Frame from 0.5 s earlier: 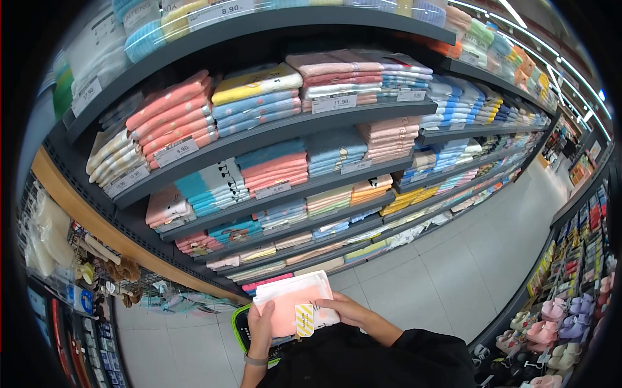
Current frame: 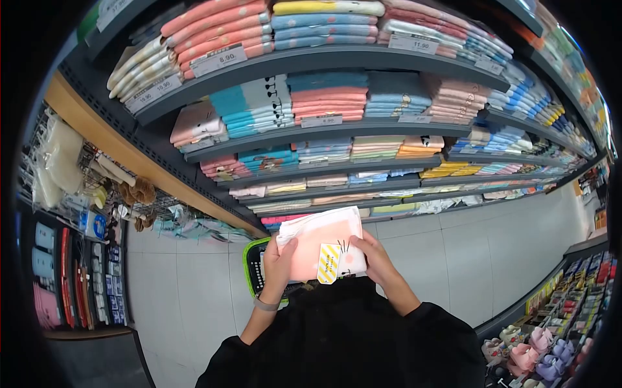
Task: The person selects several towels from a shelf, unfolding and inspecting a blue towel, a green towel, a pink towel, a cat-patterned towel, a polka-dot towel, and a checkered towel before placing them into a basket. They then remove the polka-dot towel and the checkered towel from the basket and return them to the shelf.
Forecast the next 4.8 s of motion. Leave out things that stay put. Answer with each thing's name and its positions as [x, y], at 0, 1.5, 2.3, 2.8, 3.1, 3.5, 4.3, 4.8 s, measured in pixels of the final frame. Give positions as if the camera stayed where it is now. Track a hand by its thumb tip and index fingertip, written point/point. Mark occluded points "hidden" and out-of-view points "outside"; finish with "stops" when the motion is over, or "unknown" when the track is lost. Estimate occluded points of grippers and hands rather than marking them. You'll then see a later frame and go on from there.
pink cat-patterned towel: [319, 246] [274, 273] [334, 107] outside outside outside outside outside
left hand: [295, 241]/[293, 229] [240, 275]/[240, 265] [275, 143]/[244, 76] outside outside outside outside outside
right hand: [352, 238]/[344, 228] [290, 280]/[286, 274] [365, 125]/[359, 103] outside outside outside outside outside

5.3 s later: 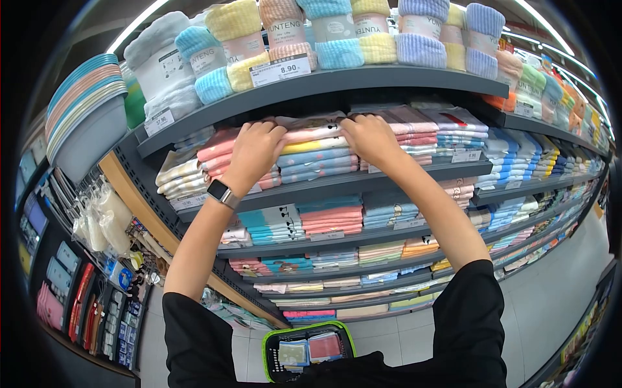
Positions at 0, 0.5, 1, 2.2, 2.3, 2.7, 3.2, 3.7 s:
pink cat-patterned towel: [313, 126] [312, 129] [312, 129] [310, 131] [309, 130] [311, 130] [314, 130] [328, 129]
left hand: [285, 141]/[283, 133] [275, 181]/[271, 177] [281, 178]/[279, 185] [282, 148]/[283, 137] [284, 144]/[284, 136] [283, 144]/[282, 139] [292, 141]/[289, 132] [293, 155]/[295, 138]
right hand: [349, 133]/[348, 127] [365, 152]/[366, 146] [361, 162]/[361, 169] [348, 133]/[348, 122] [343, 138]/[340, 120] [349, 139]/[348, 124] [354, 139]/[352, 131] [379, 157]/[378, 133]

